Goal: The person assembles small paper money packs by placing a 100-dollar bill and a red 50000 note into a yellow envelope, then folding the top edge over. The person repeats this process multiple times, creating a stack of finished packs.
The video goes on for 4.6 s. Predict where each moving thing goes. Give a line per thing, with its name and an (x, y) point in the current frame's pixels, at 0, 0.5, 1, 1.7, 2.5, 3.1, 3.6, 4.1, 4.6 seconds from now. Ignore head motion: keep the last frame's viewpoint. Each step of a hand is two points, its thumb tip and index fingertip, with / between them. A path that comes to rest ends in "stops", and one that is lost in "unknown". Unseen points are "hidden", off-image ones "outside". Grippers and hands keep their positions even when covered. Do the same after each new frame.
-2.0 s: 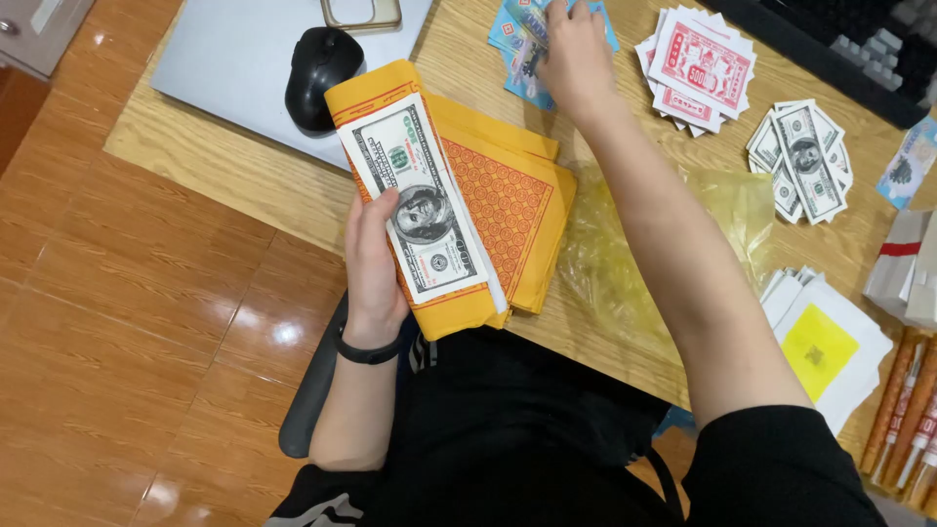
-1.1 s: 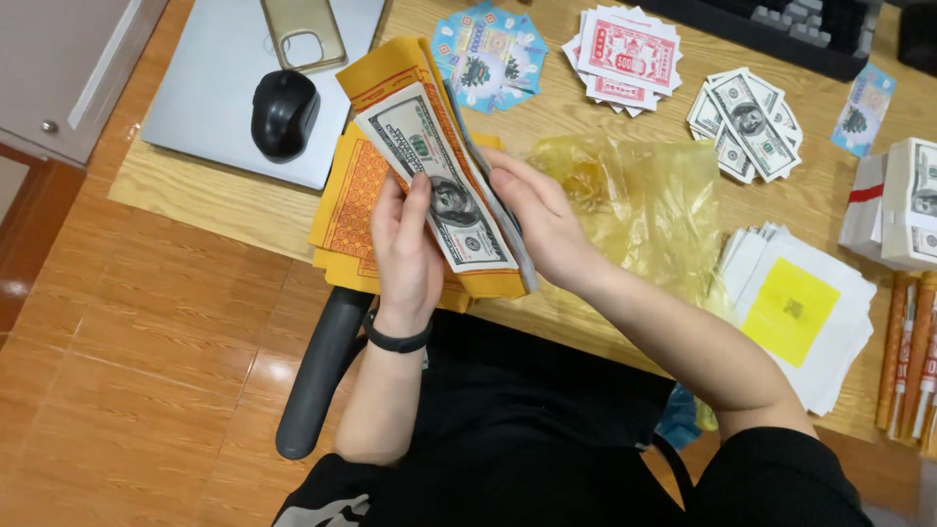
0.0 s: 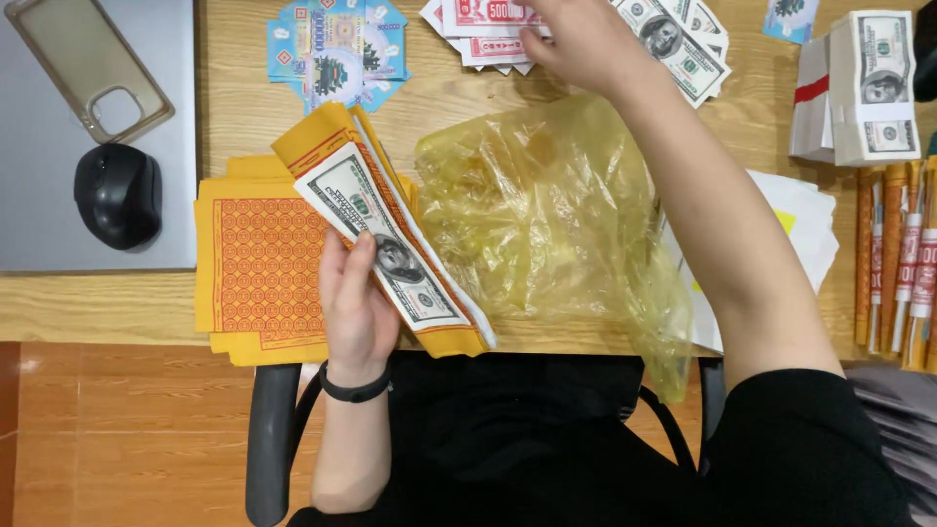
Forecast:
folded yellow paper pack with dollar bill: (384, 234) (358, 241) (379, 263) (511, 287) (549, 336) (594, 362) (595, 379) (576, 379) (411, 329)
red 50000 note: (490, 9) (480, 5) outside (590, 368) (602, 312) (598, 354) (581, 369) (564, 369) (421, 306)
left hand: (365, 239)/(355, 204) (341, 242)/(335, 210) (356, 257)/(351, 227) (497, 276)/(483, 231) (540, 320)/(523, 282) (582, 385)/(572, 344) (578, 401)/(571, 351) (556, 398)/(538, 350) (395, 339)/(392, 285)
right hand: (529, 33)/(517, 9) (517, 33)/(526, 27) outside (629, 372)/(605, 351) (608, 343)/(682, 239) (657, 337)/(620, 306) (583, 366)/(627, 342) (590, 360)/(585, 365) (649, 350)/(621, 346)

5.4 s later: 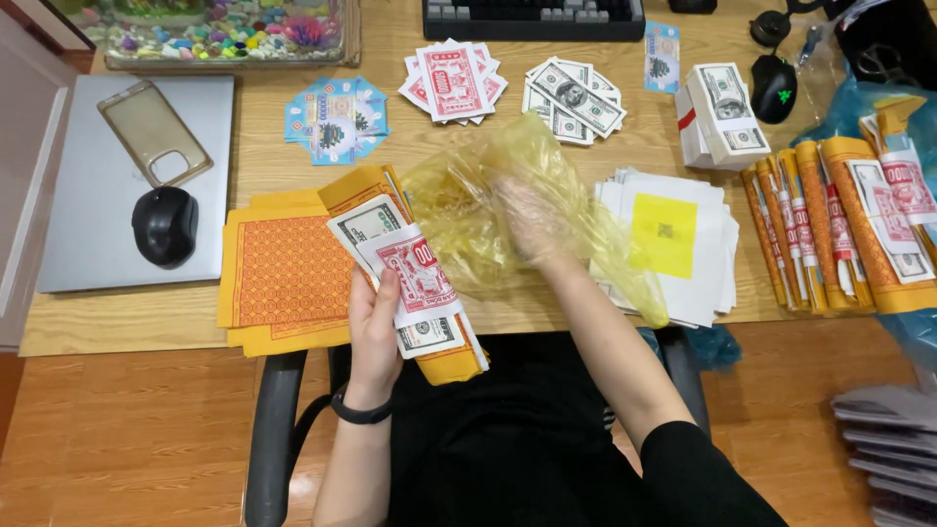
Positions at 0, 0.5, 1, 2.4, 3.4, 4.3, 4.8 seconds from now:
folded yellow paper pack with dollar bill: (404, 274) (420, 278) (455, 295) (498, 312) (483, 304) (484, 276) (500, 303)
red 50000 note: (414, 274) (430, 278) (464, 297) (505, 312) (488, 311) (516, 303) (516, 276)
left hand: (383, 272)/(385, 243) (397, 273)/(401, 248) (434, 289)/(438, 256) (481, 293)/(492, 271) (464, 296)/(469, 269) (515, 317)/(514, 313) (419, 333)/(451, 290)
right hand: (507, 207)/(502, 182) (509, 212)/(516, 199) (531, 254)/(531, 255) (526, 299)/(518, 299) (540, 303)/(540, 261) (511, 306)/(517, 307) (539, 301)/(521, 292)

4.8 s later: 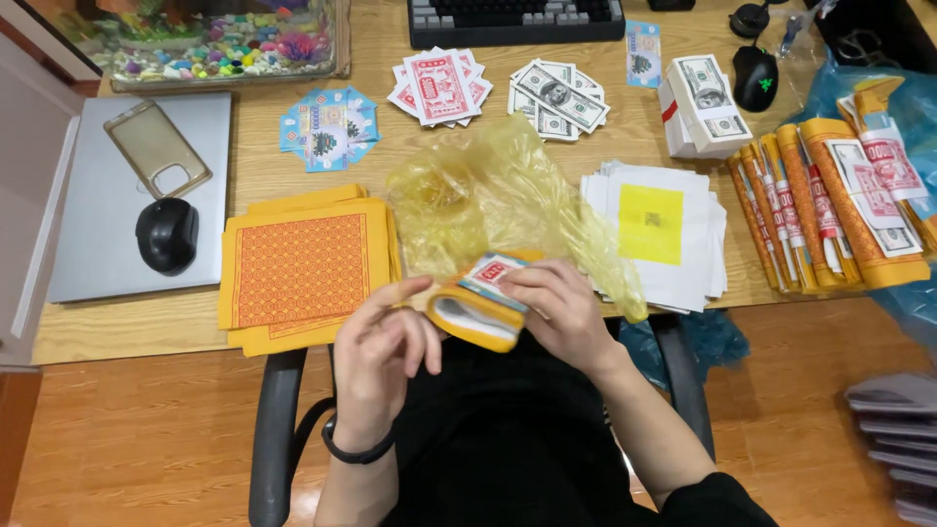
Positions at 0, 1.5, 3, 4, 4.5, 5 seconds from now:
folded yellow paper pack with dollar bill: (483, 300) (898, 203) (874, 180) stops
red 50000 note: (498, 274) (908, 200) (872, 178) stops
white paper with yellow square: (650, 224) (650, 224) (660, 217) hidden hidden (592, 142)
yellow paper with red pattern: (302, 271) (302, 271) (302, 271) (311, 261) (304, 257) (342, 284)
left hand: (399, 329)/(431, 288) (519, 312)/(516, 274) (466, 294)/(483, 296) (333, 317)/(341, 278) (313, 285)/(328, 262) (289, 276)/(278, 276)
right hand: (522, 297)/(503, 289) (905, 240)/(907, 208) (716, 216)/(719, 223) unknown

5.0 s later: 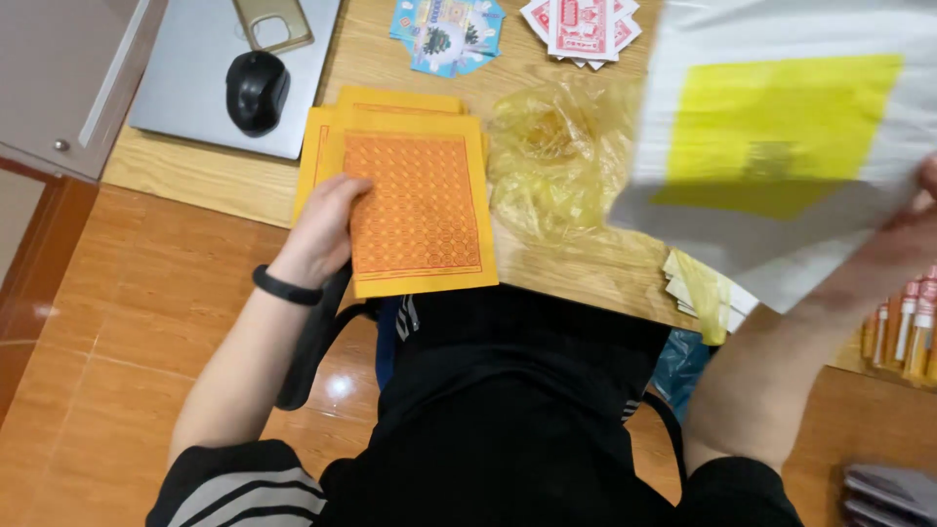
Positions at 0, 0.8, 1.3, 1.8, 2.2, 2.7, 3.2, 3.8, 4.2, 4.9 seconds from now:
white paper with yellow square: (773, 143) (417, 196) (419, 204) (524, 283) (554, 253) (642, 375) (647, 349) (561, 219) (556, 213) (589, 270)
yellow paper with red pattern: (417, 205) (420, 202) (475, 205) (542, 237) (567, 188) (606, 330) (615, 315) (530, 211) (527, 205) (556, 192)
100-dollar bill: (718, 70) (718, 70) (718, 70) (718, 70) (718, 70) (718, 70) (718, 70) (715, 51) (709, 54) (551, 195)
left hand: (370, 180)/(360, 177) (354, 171)/(371, 175) (397, 195)/(402, 174) (447, 280)/(472, 238) (464, 281)/(477, 229) (489, 304)/(522, 326) (597, 311)/(612, 290) (519, 215)/(528, 189) (518, 208)/(524, 182) (549, 203)/(548, 170)
right hand: (909, 171)/(890, 160) (465, 182)/(473, 169) (474, 186)/(522, 89) (587, 280)/(575, 269) (625, 263)/(616, 230) (677, 320)/(649, 307) (712, 211)/(682, 195) (706, 67)/(724, 43) (707, 79)/(717, 47) (565, 193)/(557, 197)

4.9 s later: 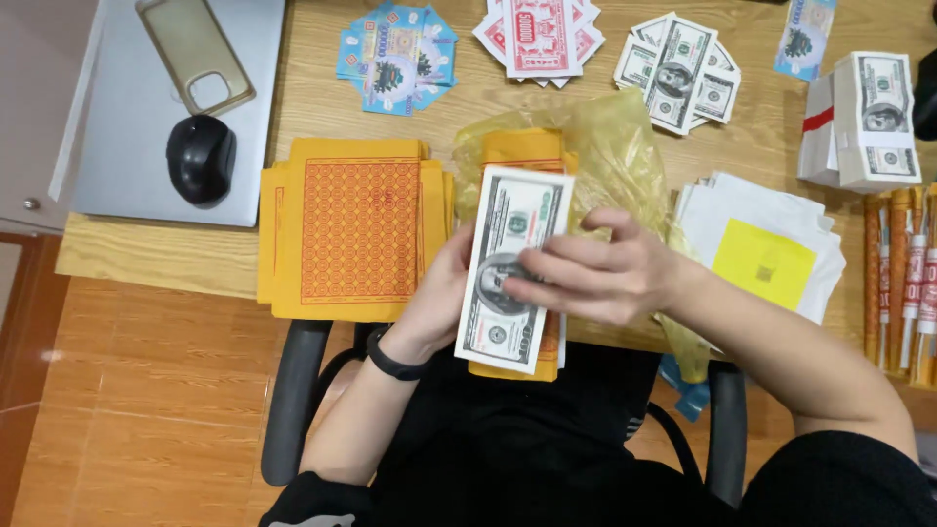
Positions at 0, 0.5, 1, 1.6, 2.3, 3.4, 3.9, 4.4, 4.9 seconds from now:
white paper with yellow square: (562, 340) (518, 333) (352, 229) (351, 226) (358, 219) (425, 193) (520, 249) (505, 268) (486, 255)
yellow paper with red pattern: (520, 256) (468, 256) (304, 238) (309, 235) (319, 229) (442, 274) (482, 263) (463, 271) (440, 254)
100-dollar bill: (511, 271) (464, 265) (312, 254) (314, 251) (324, 243) (445, 303) (488, 280) (464, 288) (443, 272)
blue paper banknote: (391, 66) (391, 66) (386, 80) (378, 95) (389, 88) (477, 249) (541, 232) hidden hidden
left hand: (514, 267)/(511, 225) (441, 248)/(447, 218) (289, 246)/(295, 212) (290, 245)/(295, 213) (299, 238)/(309, 208) (438, 262)/(452, 227) (485, 275)/(472, 233) (453, 280)/(444, 243) (430, 259)/(425, 229)
right hand: (526, 268)/(516, 278) (487, 286)/(456, 279) (440, 47)/(399, 37) (390, 67)/(374, 64) (414, 50)/(377, 57) (470, 264)/(462, 234) (549, 281)/(536, 242) (541, 123)/(539, 92) (491, 37)/(527, 11)

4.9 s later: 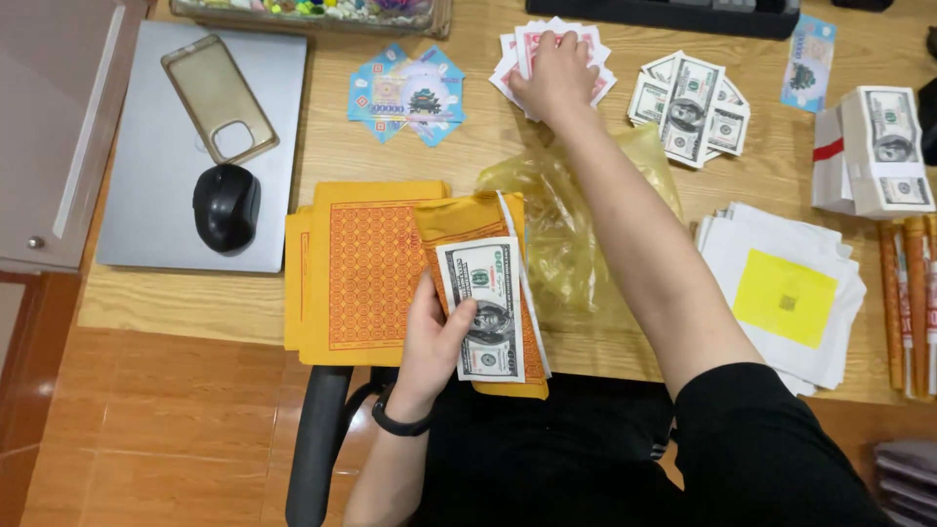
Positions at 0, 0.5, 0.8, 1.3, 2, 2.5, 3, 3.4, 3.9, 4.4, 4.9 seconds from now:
yellow plastic bag: (571, 234) (571, 234) (571, 234) (571, 234) (571, 234) (571, 234) (571, 234) (627, 257) (617, 238) (616, 244) (615, 231)
white paper with yellow square: (527, 293) (503, 295) (530, 316) hidden hidden hidden hidden hidden hidden hidden hidden
yellow paper with red pattern: (480, 293) (458, 296) (480, 287) (560, 312) (586, 347) (626, 387) (611, 372) (467, 306) (499, 321) (502, 324) (528, 340)
100-dollar bill: (483, 310) (457, 313) (477, 297) (559, 320) (593, 355) (627, 398) (609, 380) (467, 314) (496, 332) (500, 335) (528, 350)
red 50000 note: (553, 59) (591, 64) (609, 141) (615, 331) (608, 354) (622, 408) (611, 389) (480, 319) (511, 335) (512, 339) (533, 352)
left hand: (472, 300)/(463, 268) (446, 293)/(442, 262) (464, 280)/(457, 248) (545, 284)/(530, 250) (594, 351)/(573, 301) (631, 408)/(624, 356) (593, 393)/(590, 345) (448, 307)/(445, 274) (475, 314)/(475, 283) (481, 311)/(481, 280) (508, 324)/(519, 300)
right hand: (511, 71)/(545, 45) (595, 46)/(589, 24) (624, 145)/(620, 115) (629, 321)/(585, 304) (624, 409)/(636, 311) (662, 388)/(642, 353) (583, 379)/(624, 346) (662, 325)/(646, 301) (585, 228)/(574, 211) (581, 223)/(577, 216) (585, 219)/(595, 223)

